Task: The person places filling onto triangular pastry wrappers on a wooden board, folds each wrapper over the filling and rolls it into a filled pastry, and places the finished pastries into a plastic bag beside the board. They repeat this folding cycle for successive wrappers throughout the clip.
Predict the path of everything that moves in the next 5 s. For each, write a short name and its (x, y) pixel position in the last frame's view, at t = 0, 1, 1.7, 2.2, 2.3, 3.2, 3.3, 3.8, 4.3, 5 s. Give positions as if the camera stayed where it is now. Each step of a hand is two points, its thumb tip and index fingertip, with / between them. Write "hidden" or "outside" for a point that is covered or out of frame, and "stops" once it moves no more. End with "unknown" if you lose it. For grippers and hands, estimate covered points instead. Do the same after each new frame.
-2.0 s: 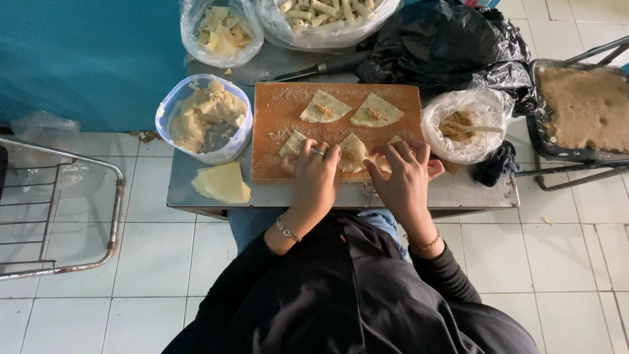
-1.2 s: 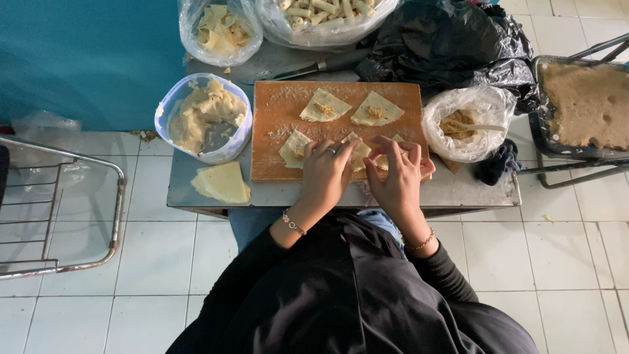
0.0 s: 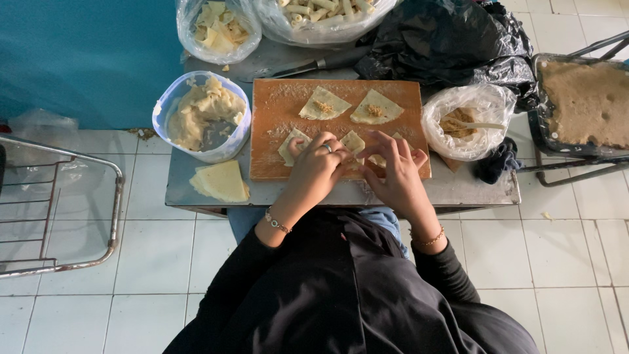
left hand: (352, 167)/(349, 158) (352, 155)/(345, 153) (349, 160)/(347, 157) (352, 161)/(347, 158) (352, 160)/(345, 151) (351, 155)/(347, 148) (346, 156)/(344, 152) (349, 151)/(344, 149) (340, 155)/(346, 144) (341, 169)/(346, 144)
right hand: (361, 168)/(374, 131) (359, 159)/(361, 152) (363, 161)/(361, 150) (358, 165)/(357, 148) (357, 164)/(359, 146) (354, 156)/(358, 148) (352, 155)/(357, 148) (353, 156)/(356, 149) (358, 154)/(355, 147) (356, 148)/(351, 142)

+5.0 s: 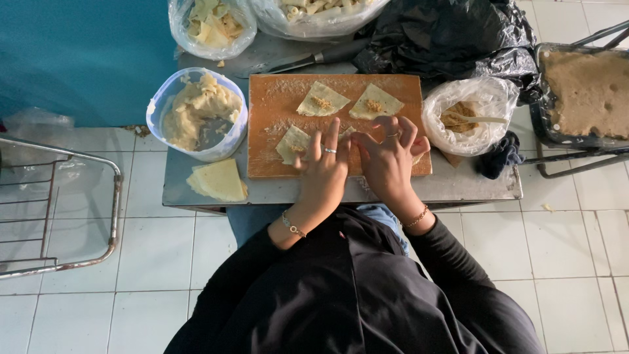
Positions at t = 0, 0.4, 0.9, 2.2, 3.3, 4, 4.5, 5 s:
triangular filled pastry wrapper: (348, 136) hidden hidden (335, 164) hidden hidden hidden hidden
left hand: (340, 164)/(345, 139) (344, 153)/(344, 125) (341, 150)/(341, 118) (271, 155)/(276, 145) (286, 149)/(273, 139) (288, 148)/(284, 146) (291, 147)/(296, 131) (290, 150)/(295, 131)
right hand: (355, 143)/(350, 137) (368, 152)/(353, 131) (359, 141)/(350, 118) (338, 159)/(332, 158) (323, 154)/(329, 138) (320, 148)/(323, 137) (314, 151)/(315, 129) (314, 153)/(306, 130)

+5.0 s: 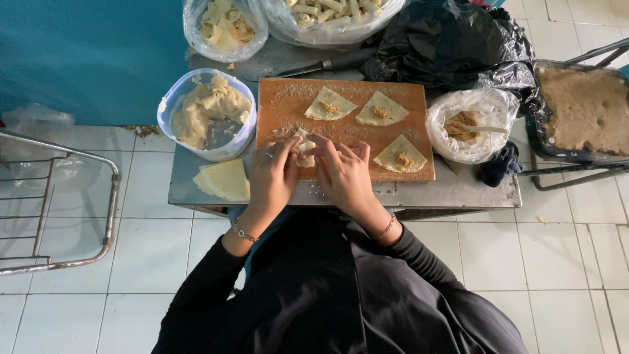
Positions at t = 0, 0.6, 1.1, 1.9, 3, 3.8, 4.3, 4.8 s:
left hand: (293, 154)/(299, 135) (299, 157)/(306, 139) (299, 161)/(304, 151) (299, 156)/(302, 147) (297, 156)/(298, 152) stops
right hand: (318, 157)/(311, 134) (325, 159)/(325, 133) (319, 163)/(314, 132) (313, 164)/(306, 127) (317, 149)/(311, 146) (313, 151)/(309, 145) (307, 151)/(309, 148) (310, 146)/(307, 143)

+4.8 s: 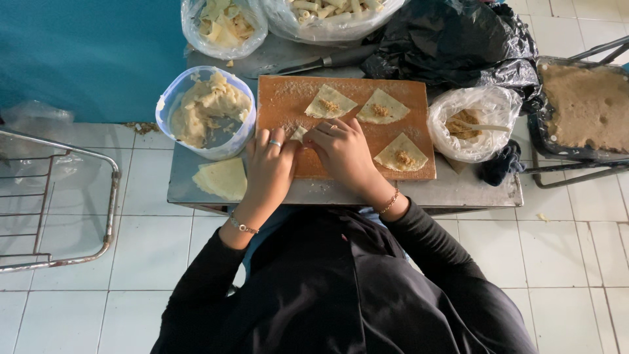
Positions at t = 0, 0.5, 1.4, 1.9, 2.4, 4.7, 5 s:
triangular filled pastry wrapper: (299, 136) (300, 135) (300, 135) hidden hidden hidden (206, 123)
left hand: (298, 151)/(296, 146) (291, 147)/(294, 140) (295, 148)/(299, 140) (292, 154)/(293, 125) (286, 152)/(288, 121) (238, 138)/(237, 120) (222, 130)/(202, 109)
right hand: (310, 144)/(308, 141) (310, 146)/(306, 138) (313, 148)/(307, 140) (317, 150)/(304, 130) (316, 141)/(300, 115) outside (214, 125)/(204, 115)

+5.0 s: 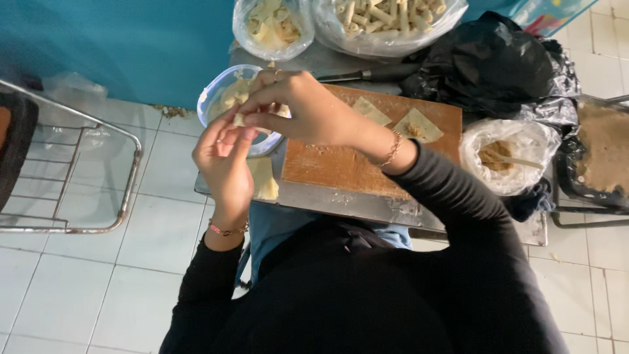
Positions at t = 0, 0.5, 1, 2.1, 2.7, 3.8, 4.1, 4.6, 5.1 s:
triangular filled pastry wrapper: (241, 120) (238, 130) (256, 128) (312, 147) (318, 151) (324, 155) (324, 153) (325, 155) (329, 157)
left hand: (254, 128)/(237, 105) (228, 131)/(223, 114) (247, 132)/(243, 112) (305, 150)/(295, 136) (313, 156)/(304, 140) (322, 161)/(317, 146) (320, 161)/(316, 145) (322, 161)/(317, 147) (324, 164)/(322, 149)
right hand: (250, 123)/(241, 112) (282, 107)/(276, 104) (285, 111)/(276, 100) (352, 161)/(359, 124) (353, 162)/(378, 135) (355, 177)/(365, 144) (356, 182)/(367, 151) (355, 180)/(368, 154) (359, 176)/(375, 149)

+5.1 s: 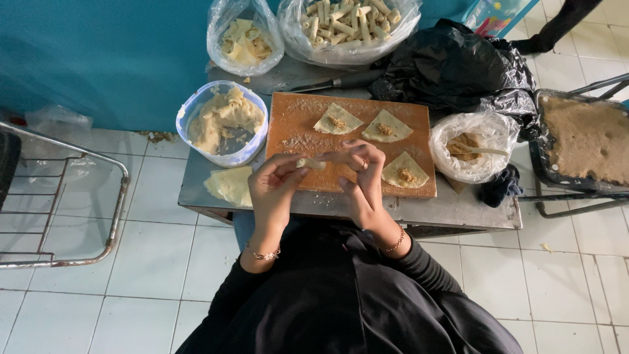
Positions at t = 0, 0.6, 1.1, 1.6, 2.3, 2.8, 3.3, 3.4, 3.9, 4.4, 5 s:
triangular filled pastry wrapper: (310, 163) (309, 164) (305, 164) (308, 164) (313, 140) hidden hidden hidden hidden hidden hidden
left hand: (306, 171)/(303, 156) (304, 171)/(299, 157) (306, 171)/(301, 158) (307, 173)/(301, 162) (295, 158)/(289, 141) (337, 171)/(333, 164) (390, 182)/(383, 165) (391, 179)/(388, 166) (409, 180)/(417, 163) (399, 178)/(407, 163) (405, 184)/(400, 177)
right hand: (340, 179)/(352, 151) (336, 192)/(330, 173) (334, 190)/(330, 167) (336, 177)/(347, 164) (334, 145)/(339, 131) (420, 120)/(419, 101) (421, 186)/(432, 175) (421, 185)/(431, 177) (421, 179)/(423, 173) (417, 179)/(429, 157) (408, 193)/(425, 161)

